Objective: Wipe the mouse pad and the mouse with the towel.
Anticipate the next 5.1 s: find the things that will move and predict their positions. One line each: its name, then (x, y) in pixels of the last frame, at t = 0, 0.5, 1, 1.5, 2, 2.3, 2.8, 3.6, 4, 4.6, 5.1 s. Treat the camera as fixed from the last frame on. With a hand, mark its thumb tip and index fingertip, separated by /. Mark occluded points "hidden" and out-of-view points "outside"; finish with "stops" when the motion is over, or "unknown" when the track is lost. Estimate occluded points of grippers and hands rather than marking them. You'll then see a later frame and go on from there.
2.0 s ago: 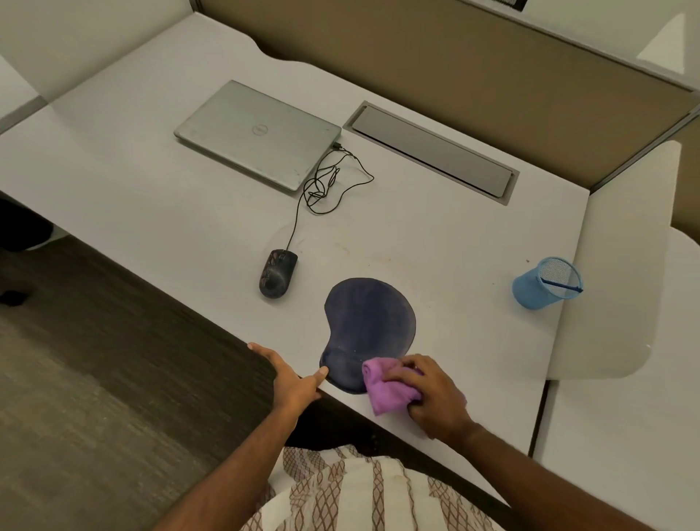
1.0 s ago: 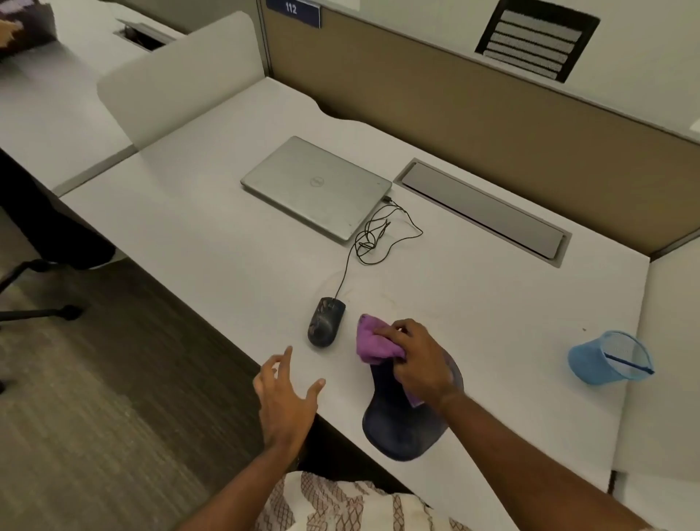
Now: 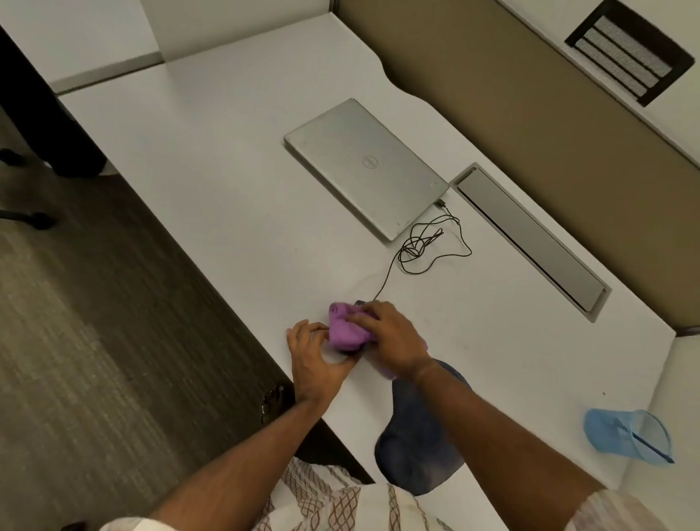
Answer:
purple towel: (354, 330) (357, 343) (362, 318) (379, 312) (360, 353) (380, 320) (357, 326) (363, 350) (371, 352) (370, 364) (375, 374)
black wired mouse: (352, 328) (357, 318) (352, 336) (353, 329) (357, 321) (355, 327) (353, 327) (360, 317) (368, 317) (371, 320) (362, 326)
left hand: (361, 352)/(331, 336) (361, 358)/(330, 334) (362, 355)/(333, 337) (361, 354)/(334, 336) (356, 354)/(333, 338) (361, 354)/(334, 338) (359, 356)/(332, 333) (351, 369)/(333, 340) (364, 310)/(345, 300) (384, 329)/(363, 303) (383, 331)/(356, 299)
right hand: (362, 341)/(348, 318) (360, 352)/(340, 336) (370, 336)/(353, 312) (387, 329)/(375, 311) (365, 370)/(355, 343) (388, 326)/(377, 306) (361, 339)/(350, 313) (357, 355)/(349, 343) (359, 361)/(344, 341) (349, 383)/(338, 357) (374, 381)/(367, 347)

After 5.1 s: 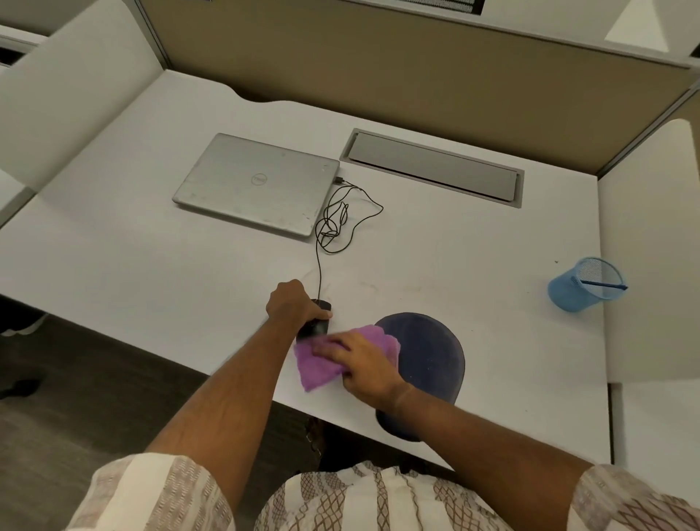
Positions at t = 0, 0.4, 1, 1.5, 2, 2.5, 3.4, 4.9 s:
purple towel: (337, 356) (333, 353) (330, 356) (356, 295) (340, 295) (324, 356) (361, 422) (505, 451)
black wired mouse: (315, 322) (316, 317) (314, 320) (315, 322) (271, 306) (264, 314) (268, 330) (268, 330)
left hand: (332, 316)/(298, 302) (336, 316)/(297, 305) (337, 316)/(295, 307) (339, 339)/(303, 323) (288, 318)/(262, 310) (283, 328)/(257, 316) (285, 385)/(269, 365) (402, 423)/(392, 374)
right hand: (339, 362)/(318, 338) (330, 373)/(303, 345) (327, 387)/(302, 359) (373, 309)/(358, 275) (326, 313)/(315, 287) (317, 375)/(293, 358) (351, 452)/(326, 431) (495, 476)/(469, 451)

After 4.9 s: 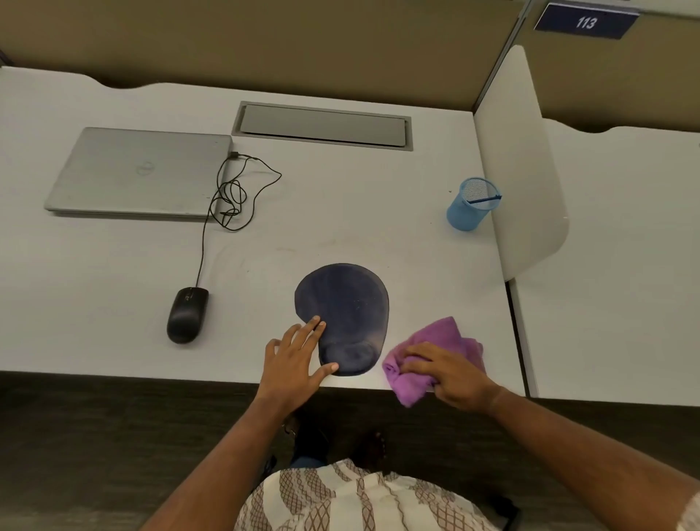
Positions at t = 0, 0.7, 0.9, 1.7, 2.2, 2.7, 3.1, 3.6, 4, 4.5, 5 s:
purple towel: (429, 357) (357, 280) (357, 281) (436, 376) (420, 302) (420, 343) (451, 401) (368, 378) (475, 407) (414, 328) (511, 410)
left hand: (336, 361)/(322, 323) (331, 360)/(319, 325) (329, 361)/(318, 325) (343, 372)/(318, 330) (343, 369)/(318, 327) (343, 370)/(318, 327) (312, 348)/(317, 324) (324, 350)/(316, 325) (333, 356)/(317, 324) stops
right hand: (424, 380)/(400, 367) (362, 296)/(335, 272) (362, 293)/(338, 271) (435, 398)/(406, 373) (434, 324)/(414, 287) (410, 371)/(393, 337) (445, 429)/(411, 406) (373, 411)/(351, 397) (471, 436)/(449, 418) (411, 354)/(390, 327) (508, 440)/(486, 422)

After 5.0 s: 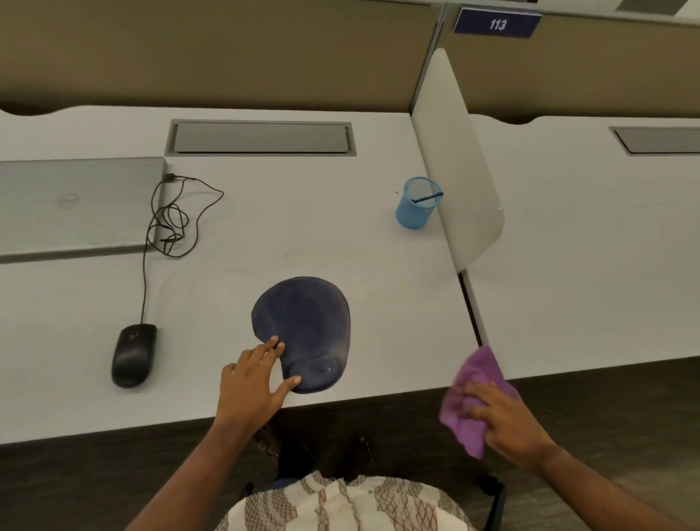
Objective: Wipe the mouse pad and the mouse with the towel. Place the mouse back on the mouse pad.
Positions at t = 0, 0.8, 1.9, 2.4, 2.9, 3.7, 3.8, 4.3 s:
purple towel: (475, 399) (356, 280) (389, 343) (432, 286) (455, 330) (424, 318) (424, 319) (411, 308)
left hand: (297, 376)/(280, 345) (297, 373)/(278, 344) (382, 303)/(389, 304) (387, 269)/(405, 261) (415, 302)/(424, 292) (395, 330)/(390, 298) (394, 342)/(389, 304) (261, 312)/(246, 301)
right hand: (475, 428)/(453, 414) (359, 310)/(338, 280) (401, 339)/(407, 318) (471, 285)/(470, 268) (490, 301)/(486, 291) (422, 322)/(427, 290) (419, 328)/(427, 295) (343, 304)/(353, 292)

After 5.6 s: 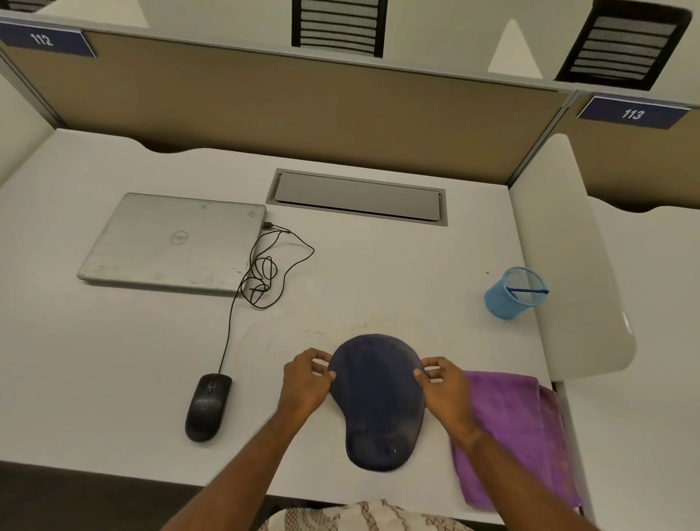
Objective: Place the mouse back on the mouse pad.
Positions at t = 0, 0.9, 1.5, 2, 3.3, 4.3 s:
black wired mouse: (208, 407) (208, 407) (208, 407) (209, 406) (336, 295) (372, 293)
dark blue mouse pad: (378, 399) (374, 316) stops
left hand: (334, 373)/(327, 362) (338, 304)/(332, 288) (303, 429)/(292, 404) (289, 459)/(274, 418) (291, 465)/(271, 418) (292, 457)/(275, 411)
right hand: (416, 369)/(422, 365) (410, 301)/(420, 292) (299, 345)/(314, 336) (174, 407)/(224, 356) (313, 309)/(337, 275) (351, 295)/(380, 273)

